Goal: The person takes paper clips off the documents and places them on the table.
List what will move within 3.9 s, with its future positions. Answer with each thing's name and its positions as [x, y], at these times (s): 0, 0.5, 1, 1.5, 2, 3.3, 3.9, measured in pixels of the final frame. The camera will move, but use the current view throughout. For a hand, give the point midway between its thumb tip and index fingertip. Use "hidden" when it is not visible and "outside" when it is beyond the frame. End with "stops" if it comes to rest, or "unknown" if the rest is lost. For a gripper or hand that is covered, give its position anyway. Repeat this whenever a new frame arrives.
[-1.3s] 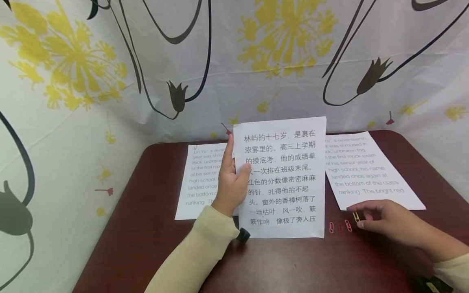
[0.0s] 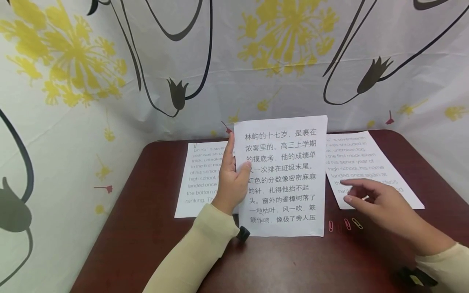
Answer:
Chinese text document: [282, 177] [282, 178] [280, 174] [282, 175] [289, 165] [288, 173] [288, 170]
left hand: [246, 148] [245, 148] [239, 147] [240, 146] [252, 156] [259, 178] [262, 175]
right hand: [347, 192] [330, 183] [327, 190] [329, 187] [335, 178] [326, 181] [326, 177]

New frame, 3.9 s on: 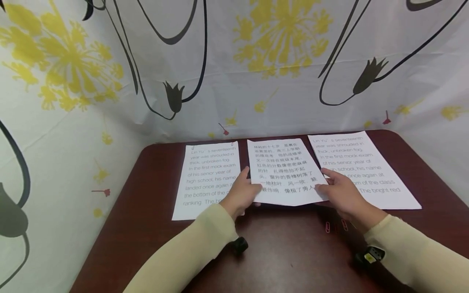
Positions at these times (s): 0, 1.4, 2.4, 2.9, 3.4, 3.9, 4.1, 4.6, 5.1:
left hand: [258, 175] [205, 166] [178, 177] [176, 178] [173, 179] stops
right hand: [322, 177] [308, 177] [240, 185] [238, 184] [239, 183] [239, 181] [238, 179] [240, 175] [239, 180]

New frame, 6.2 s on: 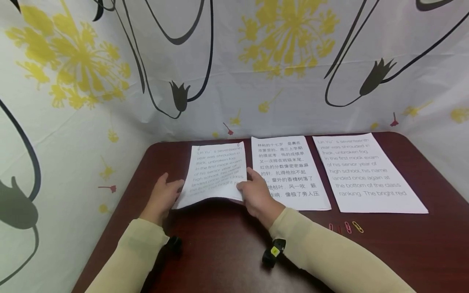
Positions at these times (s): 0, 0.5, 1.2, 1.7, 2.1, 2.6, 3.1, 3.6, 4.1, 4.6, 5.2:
English text document: [215, 173] [214, 176] [222, 178] [233, 173] [241, 168] [250, 164] [268, 163] [284, 178] [289, 184] stops
red paper clip: [238, 145] [238, 145] [238, 145] [238, 145] [238, 145] [238, 145] [238, 145] [238, 145] [238, 145] [331, 130] [326, 127]
left hand: [177, 177] [180, 181] [192, 176] [196, 160] [199, 142] [205, 133] [221, 133] [242, 143] [247, 148] stops
right hand: [248, 176] [246, 181] [256, 179] [274, 178] [289, 181] [302, 180] [314, 170] [334, 139] [336, 126] [333, 128] [330, 125]

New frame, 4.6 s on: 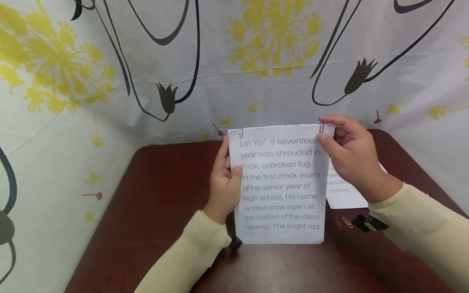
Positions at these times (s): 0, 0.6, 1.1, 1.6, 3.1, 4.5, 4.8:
red paper clip: [321, 128] [316, 125] [319, 116] [322, 114] [352, 187] [353, 218] [353, 219]
right hand: [322, 126] [318, 124] [321, 115] [324, 113] [356, 189] [357, 219] [354, 211]

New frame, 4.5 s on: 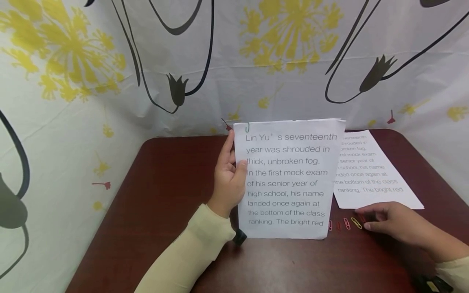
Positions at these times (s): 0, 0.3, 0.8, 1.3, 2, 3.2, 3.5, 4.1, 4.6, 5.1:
green paper clip: [247, 127] [247, 127] [247, 127] [247, 127] [247, 127] [250, 129] [251, 127] [256, 109] [274, 106] [311, 124]
right hand: [366, 221] [364, 212] [357, 165] [310, 140] [263, 126] [253, 130] [253, 128] [259, 109] [276, 106] [309, 121]

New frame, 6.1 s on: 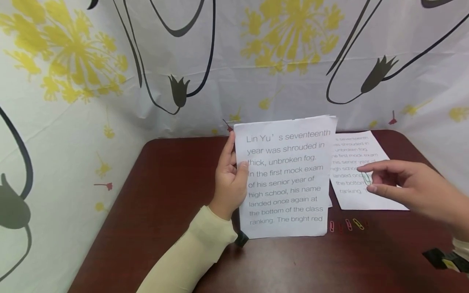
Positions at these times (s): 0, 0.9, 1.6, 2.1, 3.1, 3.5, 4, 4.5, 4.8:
English text document: hidden [284, 178] [284, 177] [284, 178] [284, 178] [280, 176] [284, 176] [277, 172] [268, 163]
green paper clip: hidden [372, 200] [373, 218] [374, 222] hidden hidden hidden hidden [373, 224]

